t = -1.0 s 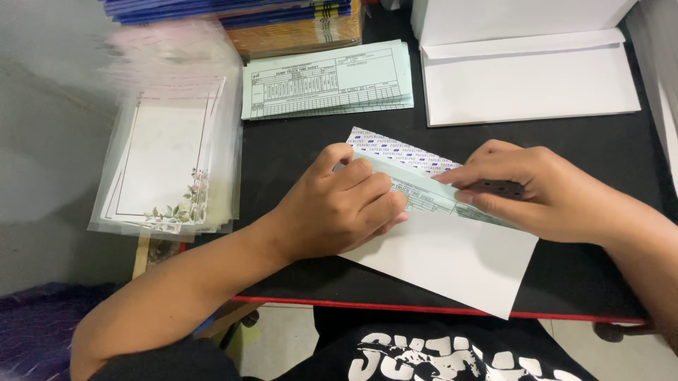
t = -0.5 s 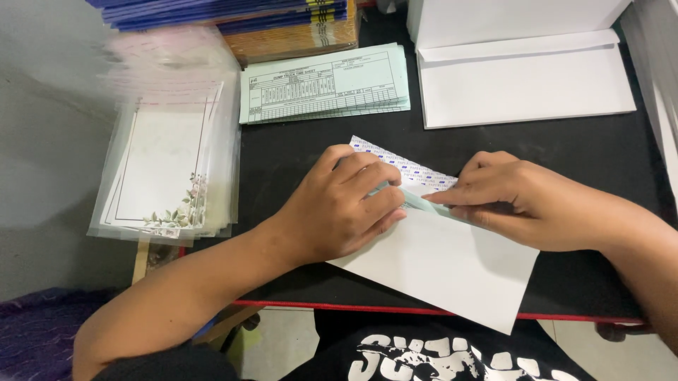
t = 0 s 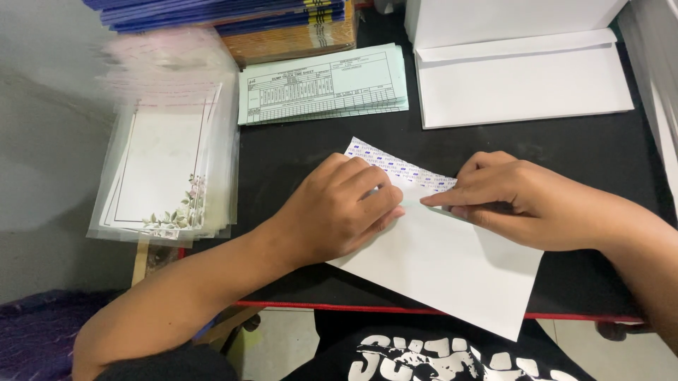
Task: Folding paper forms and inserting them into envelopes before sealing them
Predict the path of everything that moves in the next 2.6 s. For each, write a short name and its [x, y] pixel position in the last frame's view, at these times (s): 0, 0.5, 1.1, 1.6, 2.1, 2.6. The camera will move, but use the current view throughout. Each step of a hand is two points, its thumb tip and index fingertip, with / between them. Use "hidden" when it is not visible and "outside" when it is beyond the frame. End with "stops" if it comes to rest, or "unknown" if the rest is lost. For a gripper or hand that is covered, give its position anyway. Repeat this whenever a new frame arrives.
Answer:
white envelope with blue-printed seal strip: [439, 247] [426, 229] [433, 190] [443, 125] [439, 147] [434, 159]
left hand: [402, 207]/[387, 201] [395, 195]/[380, 190] [369, 155]/[372, 148] [322, 116]/[345, 106] [323, 122]/[338, 120] [353, 139]/[355, 101]
right hand: [463, 215]/[421, 203] [456, 233]/[433, 204] [481, 188]/[469, 179] [531, 105]/[534, 64] [580, 121]/[543, 112] [498, 128]/[481, 115]

